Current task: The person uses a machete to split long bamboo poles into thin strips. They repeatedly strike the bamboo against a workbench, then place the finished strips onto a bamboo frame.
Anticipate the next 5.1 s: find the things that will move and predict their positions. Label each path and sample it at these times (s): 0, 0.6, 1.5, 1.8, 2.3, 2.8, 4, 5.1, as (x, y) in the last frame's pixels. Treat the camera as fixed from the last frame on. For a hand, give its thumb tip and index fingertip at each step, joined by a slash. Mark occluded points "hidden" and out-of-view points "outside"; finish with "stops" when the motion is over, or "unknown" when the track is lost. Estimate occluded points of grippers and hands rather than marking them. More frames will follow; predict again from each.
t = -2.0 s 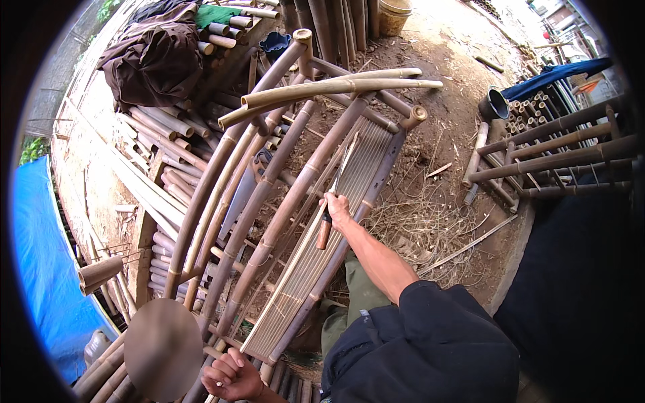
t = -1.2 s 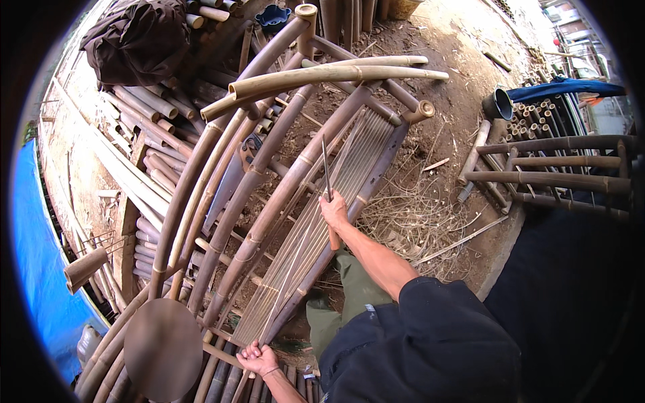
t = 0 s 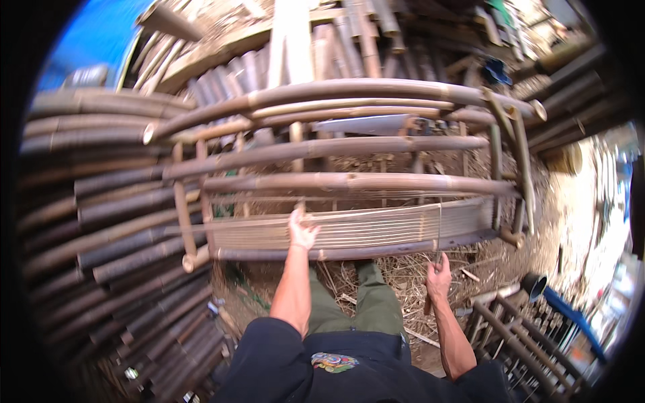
machete with wooden handle: (437, 257) (282, 204) (295, 211) (294, 205) (295, 207) (286, 206) (357, 230) (292, 218)
thin bamboo slat: (348, 210) (310, 208) (335, 212) (332, 211) (334, 213) (338, 215) (339, 225) (364, 217)
left hand: (296, 215)/(302, 220) (226, 219)/(212, 215) (238, 220)/(227, 218) (239, 220)/(226, 218) (240, 221)/(226, 218) (241, 216)/(226, 214) (242, 212)/(228, 206) (253, 213)/(242, 206)
right hand: (430, 265)/(443, 252) (300, 212)/(289, 203) (301, 219)/(297, 215) (299, 215)/(296, 211) (301, 217)/(297, 211) (295, 217)/(286, 206) (349, 259)/(354, 239) (300, 242)/(293, 219)

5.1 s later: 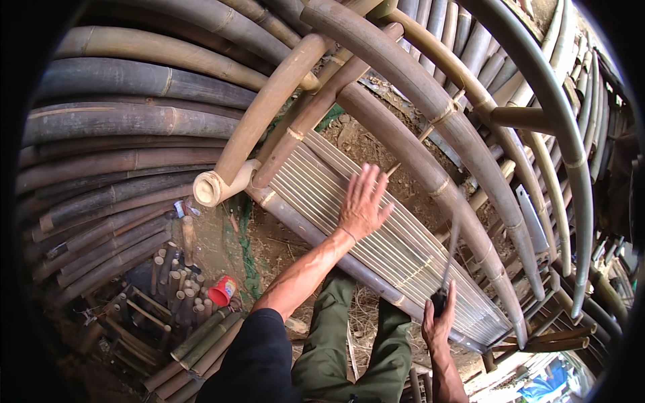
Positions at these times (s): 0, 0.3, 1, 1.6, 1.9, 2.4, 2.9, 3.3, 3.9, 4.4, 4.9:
machete with wooden handle: (447, 272) (452, 320) (452, 313) (502, 342) (506, 332) (509, 336) (517, 322) (500, 332) (492, 333) (452, 354) (460, 354)
thick brown bamboo pole: (453, 201) (453, 201) (453, 201) (453, 201) (453, 201) (457, 237) (484, 217) stops
left hand: (390, 202)/(379, 172) (424, 236)/(420, 208) (401, 224)/(408, 200) (448, 277)/(453, 259) (446, 272)/(449, 255) (479, 227)/(461, 225) (477, 238)/(465, 225) (456, 286)/(467, 269) (402, 330)/(393, 323) (502, 306)/(500, 303) (507, 296)/(505, 296)
right hand: (429, 304)/(456, 283) (430, 328)/(432, 331) (438, 313)/(437, 319) (495, 345)/(503, 344) (503, 336)/(506, 333) (508, 337)/(511, 335) (513, 327)/(515, 324) (494, 337)/(498, 333) (485, 337)/(490, 334) (444, 362)/(447, 360) (452, 362)/(456, 360)

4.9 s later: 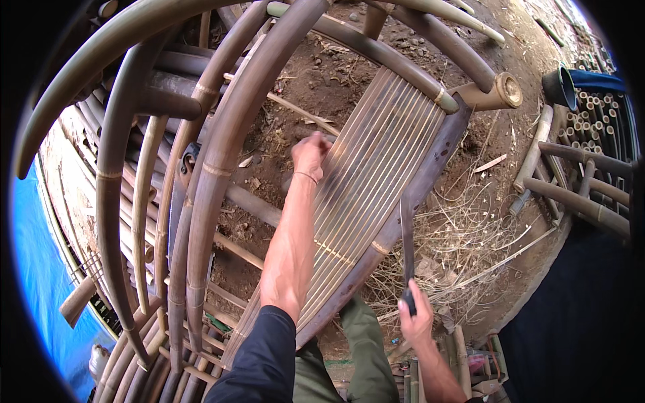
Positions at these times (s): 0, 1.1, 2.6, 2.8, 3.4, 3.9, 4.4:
machete with wooden handle: (408, 264) (326, 251) (367, 382) (408, 400) (397, 402) (478, 363) outside
long split bamboo strip: (492, 269) (492, 269) (492, 269) (492, 269) (457, 287) (456, 339) outside
thin string-like bamboo sliver: (322, 156) (260, 379) hidden hidden hidden hidden hidden
left hand: (311, 135)/(314, 138) outside (316, 363)/(314, 360) (363, 337)/(364, 332) (368, 324)/(366, 321) outside outside
right hand: (403, 299)/(413, 278) (344, 277)/(339, 259) (354, 395)/(366, 388) (396, 401)/(401, 400) (392, 402)/(394, 401) (478, 364)/(473, 360) outside

